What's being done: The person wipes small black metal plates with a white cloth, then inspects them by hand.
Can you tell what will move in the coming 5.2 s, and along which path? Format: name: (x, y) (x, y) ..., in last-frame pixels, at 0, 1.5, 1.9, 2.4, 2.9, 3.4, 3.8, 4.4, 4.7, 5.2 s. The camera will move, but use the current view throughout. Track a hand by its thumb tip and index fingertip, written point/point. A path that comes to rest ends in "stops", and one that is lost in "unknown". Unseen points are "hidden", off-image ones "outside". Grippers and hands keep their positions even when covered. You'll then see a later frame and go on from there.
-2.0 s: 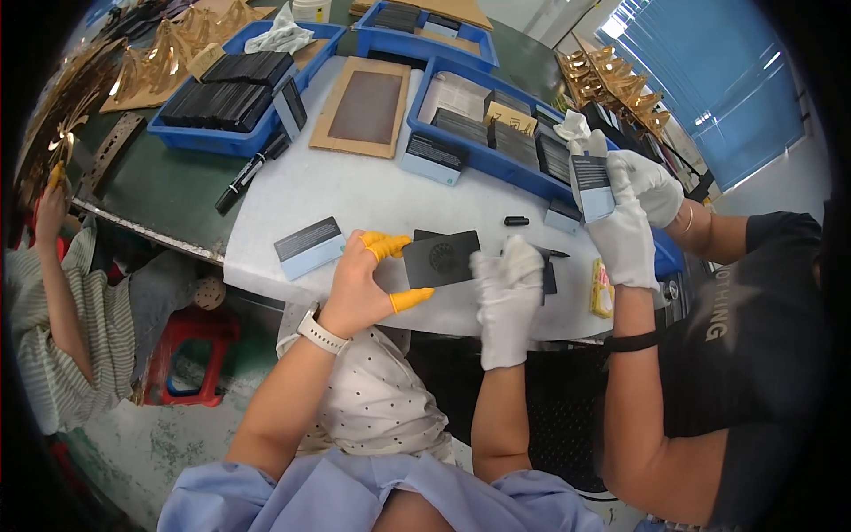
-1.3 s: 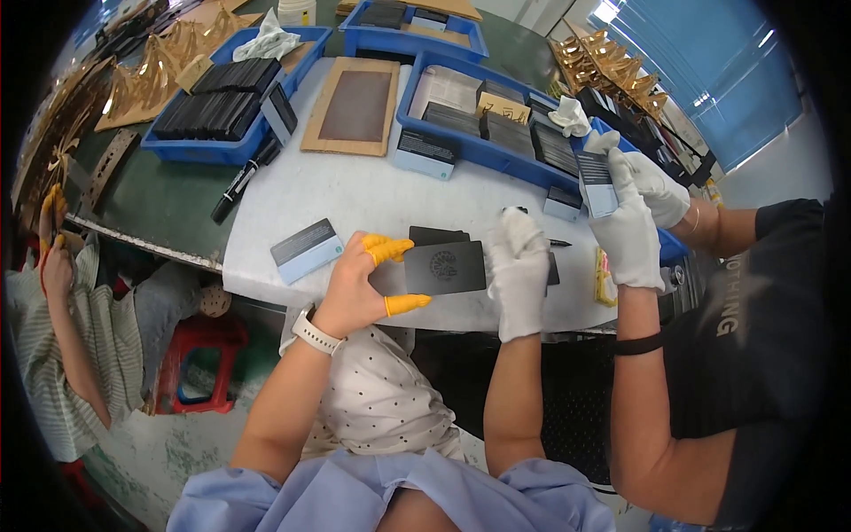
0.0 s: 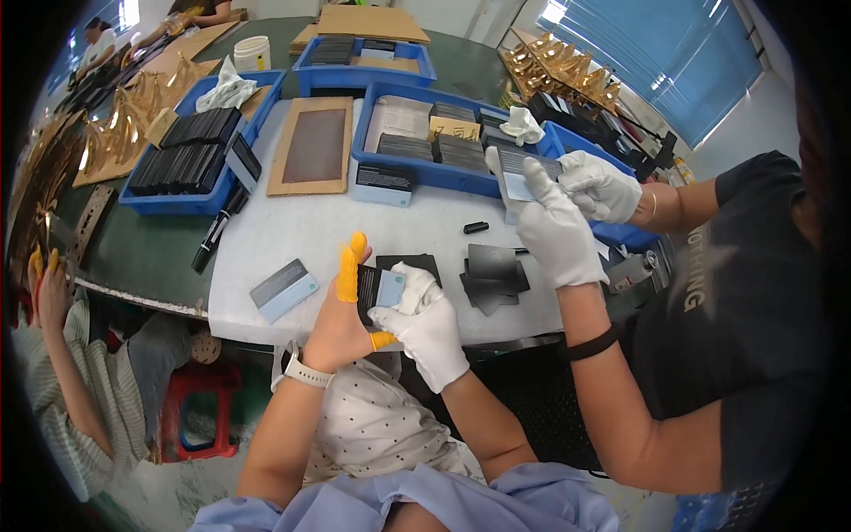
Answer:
black metal plate: (382, 291) (393, 291) (395, 291) (396, 292) (400, 293) (403, 291) (407, 289) (408, 287) (402, 285) (359, 308)
white cloth: (414, 285) (424, 291) (426, 289) (426, 289) (432, 290) (436, 291) (443, 297) (442, 294) (440, 299) (444, 280)
left hand: (398, 327)/(337, 229) (379, 320)/(367, 261) (381, 320)/(367, 262) (381, 321)/(368, 262) (383, 318)/(370, 264) (387, 320)/(371, 261) (391, 319)/(369, 264) (388, 318)/(369, 266) (386, 321)/(366, 274) (354, 339)/(326, 304)
right hand: (366, 304)/(383, 262) (373, 300)/(394, 266) (372, 301)/(394, 266) (373, 301)/(395, 266) (375, 302)/(399, 268) (377, 300)/(402, 266) (386, 295)/(414, 263) (386, 295)/(412, 265) (382, 296)/(410, 264) (403, 282)/(419, 272)

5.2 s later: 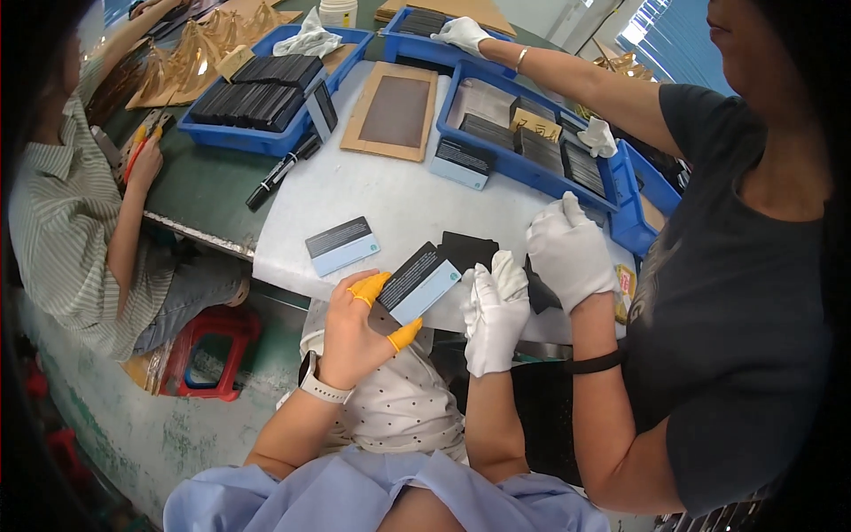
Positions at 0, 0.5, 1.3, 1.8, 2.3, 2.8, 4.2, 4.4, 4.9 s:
black metal plate: (419, 283) (422, 294) (409, 290) (400, 286) (384, 275) (396, 287) (379, 318) (374, 333) (387, 338)
white cloth: (505, 273) (486, 296) (469, 320) (462, 313) (430, 328) (468, 299) (444, 249) (403, 278) (427, 283)
left hand: (404, 314)/(384, 272) (406, 325)/(382, 285) (400, 323)/(368, 281) (389, 320)/(352, 279) (379, 316)/(339, 269) (376, 320)/(349, 279) (357, 348)/(342, 299) (362, 356)/(350, 306) (370, 363)/(360, 312)
right hand: (465, 266)/(482, 260) (431, 291)/(457, 292) (416, 313)/(442, 303) (405, 309)/(432, 290) (377, 329)/(402, 305) (417, 295)/(449, 271) (385, 262)/(403, 236) (363, 294)/(375, 264) (391, 285)/(398, 265)

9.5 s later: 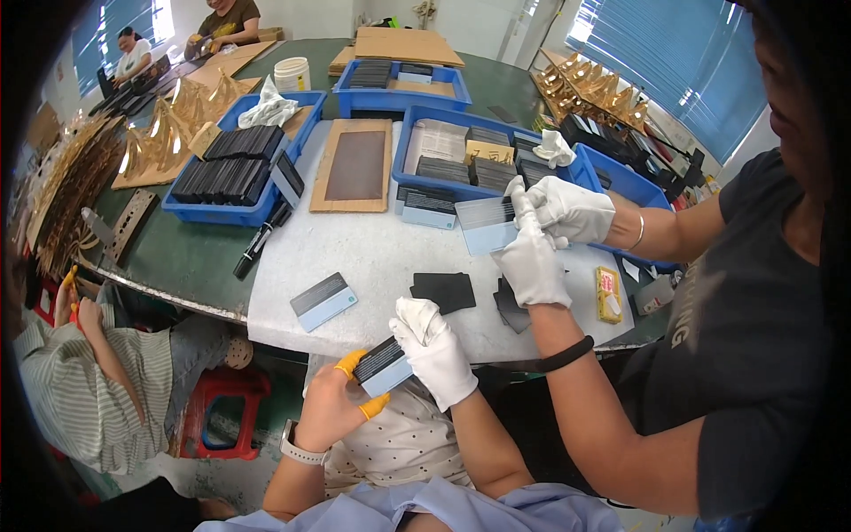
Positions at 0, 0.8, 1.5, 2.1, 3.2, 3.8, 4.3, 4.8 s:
black metal plate: (384, 366) (383, 366) (384, 366) (384, 366) (360, 351) (376, 351) (372, 346) (378, 356)
white cloth: (418, 317) (417, 317) (416, 317) (416, 316) (431, 311) (401, 359) (440, 353) (405, 365)
left hand: (376, 392)/(361, 350) (375, 391)/(358, 350) (376, 391)/(358, 348) (375, 391)/(358, 349) (349, 382)/(315, 342) (365, 383)/(336, 341) (364, 380)/(330, 339) (364, 386)/(337, 347)
right hand: (384, 322)/(387, 301) (383, 322)/(387, 302) (384, 320)/(388, 307) (384, 320)/(390, 309) (393, 313)/(403, 299) (369, 372)/(364, 345) (411, 358)/(414, 347) (368, 375)/(364, 345)

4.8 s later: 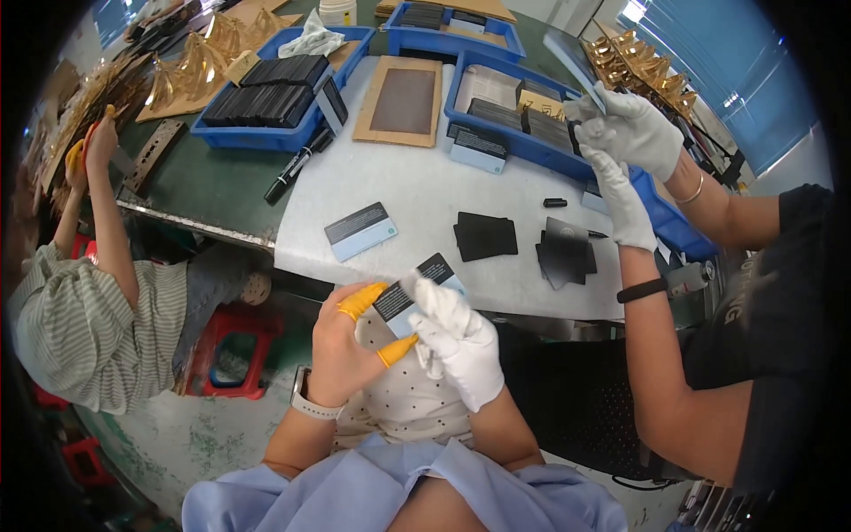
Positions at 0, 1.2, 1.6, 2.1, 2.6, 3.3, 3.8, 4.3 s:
black metal plate: (416, 295) (414, 295) (425, 324) (421, 320) (402, 307) (424, 290) (414, 304) (414, 300)
white cloth: (445, 307) (498, 285) (489, 264) (459, 283) (496, 286) (436, 318) stops
left hand: (395, 327)/(373, 282) (392, 333)/(368, 288) (398, 351)/(385, 303) (392, 350)/(377, 302) (375, 340)/(352, 292) (398, 344)/(359, 277) (390, 348)/(368, 281) (389, 349)/(363, 286)
right hand: (404, 314)/(403, 282) (463, 285)/(474, 260) (428, 266)/(450, 242) (408, 295)/(428, 270) (446, 287)/(463, 279) (390, 306)/(402, 285) (375, 327)/(381, 298) (382, 311)/(390, 297)

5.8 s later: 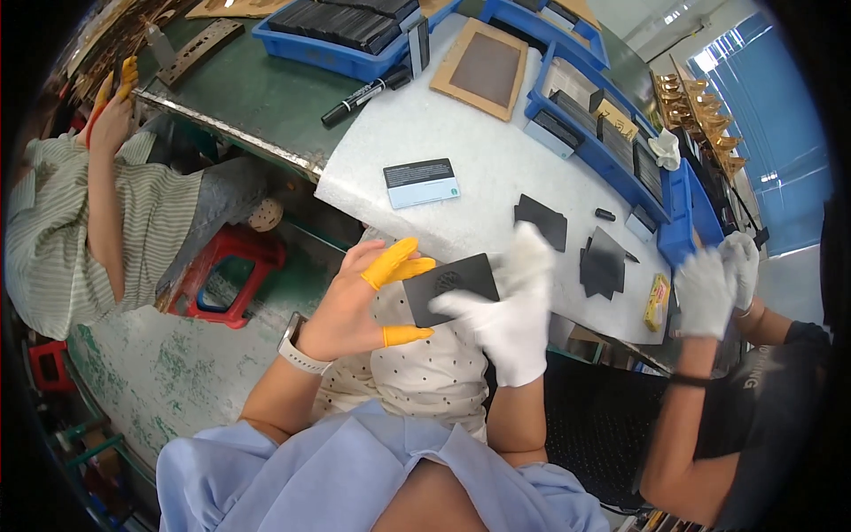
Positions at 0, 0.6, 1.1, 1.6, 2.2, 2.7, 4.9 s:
black metal plate: (451, 290) (449, 294) (452, 286) (593, 264) (606, 258) stops
white cloth: (531, 253) (567, 243) (552, 275) (629, 297) (651, 283) (646, 242) (545, 283)
thin black marker pen: (630, 255) (630, 255) (630, 255) (630, 255) (630, 255) (619, 233) (632, 237)
left hand: (413, 323)/(406, 234) (412, 329)/(411, 240) (417, 316)/(414, 230) (441, 314)/(441, 229) (510, 248)/(524, 194) (507, 246)/(516, 185) (506, 237)/(516, 182)
right hand: (441, 278)/(497, 229) (523, 232)/(545, 212) (511, 266)/(527, 248) (607, 273)/(620, 267) (634, 270)/(653, 263) (622, 243)/(634, 221) (520, 263)/(534, 260)

